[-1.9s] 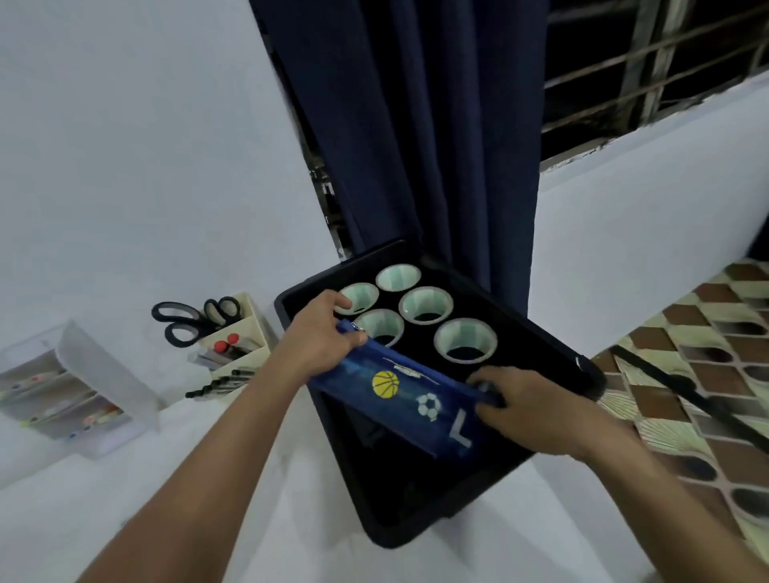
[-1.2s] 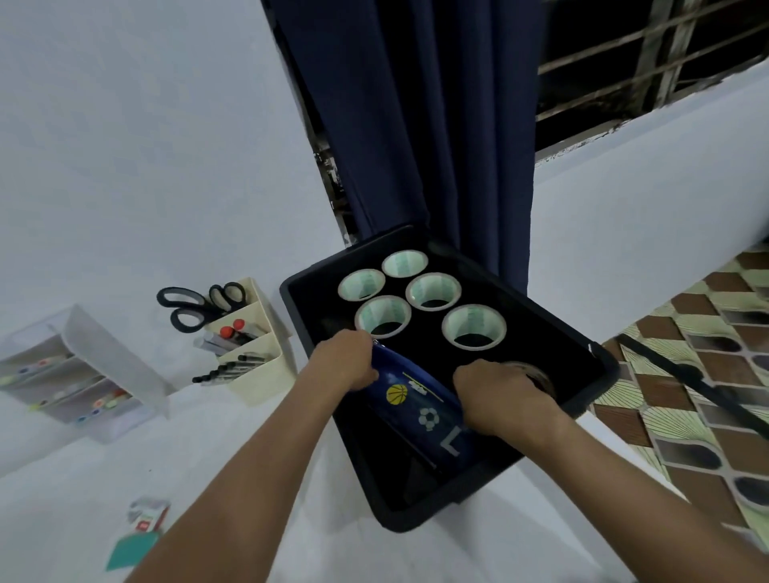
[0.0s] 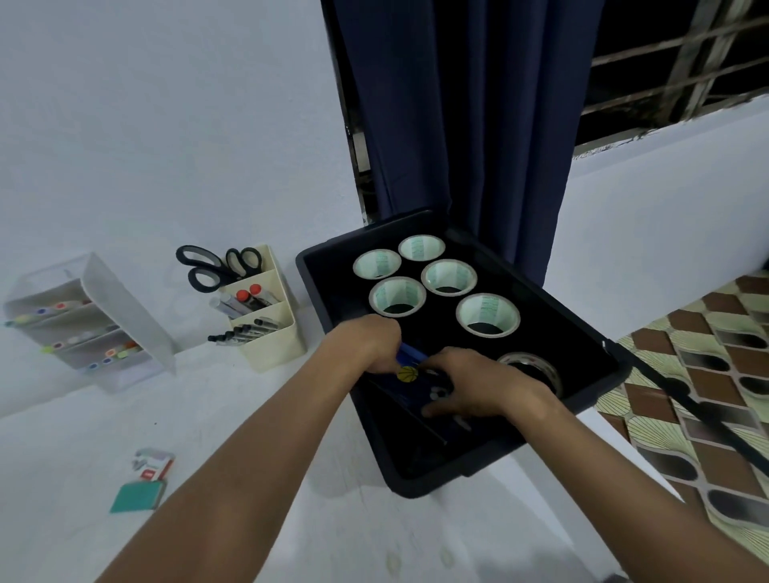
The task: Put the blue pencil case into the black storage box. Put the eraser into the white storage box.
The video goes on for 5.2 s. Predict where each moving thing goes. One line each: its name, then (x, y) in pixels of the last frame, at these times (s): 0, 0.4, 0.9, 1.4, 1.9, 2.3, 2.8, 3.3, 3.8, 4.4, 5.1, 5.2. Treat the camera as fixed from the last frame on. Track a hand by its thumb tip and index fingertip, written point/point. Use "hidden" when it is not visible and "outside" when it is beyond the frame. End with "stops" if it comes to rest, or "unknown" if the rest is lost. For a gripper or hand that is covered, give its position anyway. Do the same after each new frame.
teal eraser: (137, 496) (135, 497) (133, 497) (108, 505) (73, 501) (77, 500) (80, 529) (97, 513) (93, 493) (96, 389) (112, 376) (115, 376)
white and red eraser: (153, 465) (153, 465) (153, 465) (152, 464) (176, 462) (169, 467) (164, 467) (162, 471) (162, 455) (134, 375) (144, 370) (144, 370)
left hand: (398, 366)/(385, 357) (259, 327)/(264, 315) (171, 506)/(126, 491) (143, 507)/(111, 497) (92, 511)/(86, 464) (98, 504)/(92, 458) (117, 532)/(105, 523) (124, 530)/(124, 476) (130, 494)/(99, 469) (111, 390)/(106, 384) (111, 382)/(124, 385) (113, 387)/(127, 380)
right hand: (422, 415)/(414, 363) (287, 340)/(278, 332) (178, 463)/(155, 442) (157, 485)/(137, 452) (169, 485)/(165, 438) (158, 495)/(160, 444) (158, 491)/(154, 443) (156, 498)/(158, 446) (139, 480)/(163, 432) (127, 380)/(134, 372) (154, 371)/(151, 369) (154, 372)/(153, 371)

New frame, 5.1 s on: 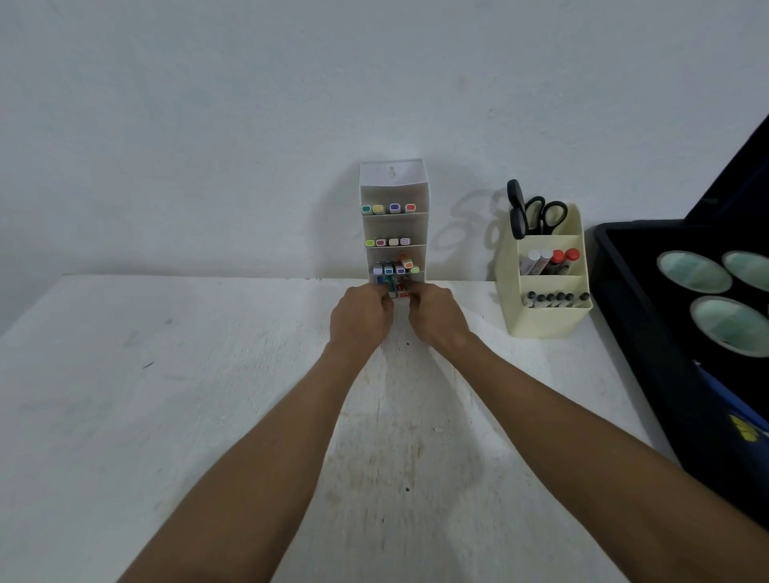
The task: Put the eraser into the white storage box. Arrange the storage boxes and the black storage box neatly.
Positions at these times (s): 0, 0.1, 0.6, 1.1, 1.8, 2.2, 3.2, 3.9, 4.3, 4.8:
teal eraser: (388, 286) (388, 286) (388, 284) (396, 284) (410, 285) (410, 285) (410, 285) hidden hidden hidden
white tiered storage box: (395, 230) (395, 230) (395, 230) (395, 230) (394, 233) (422, 231) (421, 239) stops
cream stationery organizer: (543, 276) (543, 276) (543, 276) (543, 276) (542, 279) (481, 278) stops
black storage box: (709, 355) (709, 355) (709, 355) (709, 355) (709, 355) (709, 355) (709, 355) outside (742, 403) (686, 396)
left hand: (383, 290)/(384, 296) (382, 295)/(385, 292) (385, 312)/(390, 283) (386, 246)/(382, 244) (367, 240)/(378, 246) (394, 249)/(408, 254) (645, 343)/(631, 307) outside/(744, 431) (695, 476)/(680, 435) (619, 463)/(598, 405)
right hand: (415, 295)/(404, 289) (415, 295)/(405, 292) (408, 306)/(403, 279) (483, 247)/(467, 232) (570, 273)/(554, 266) (514, 277)/(511, 260) outside/(749, 305) outside outside outside

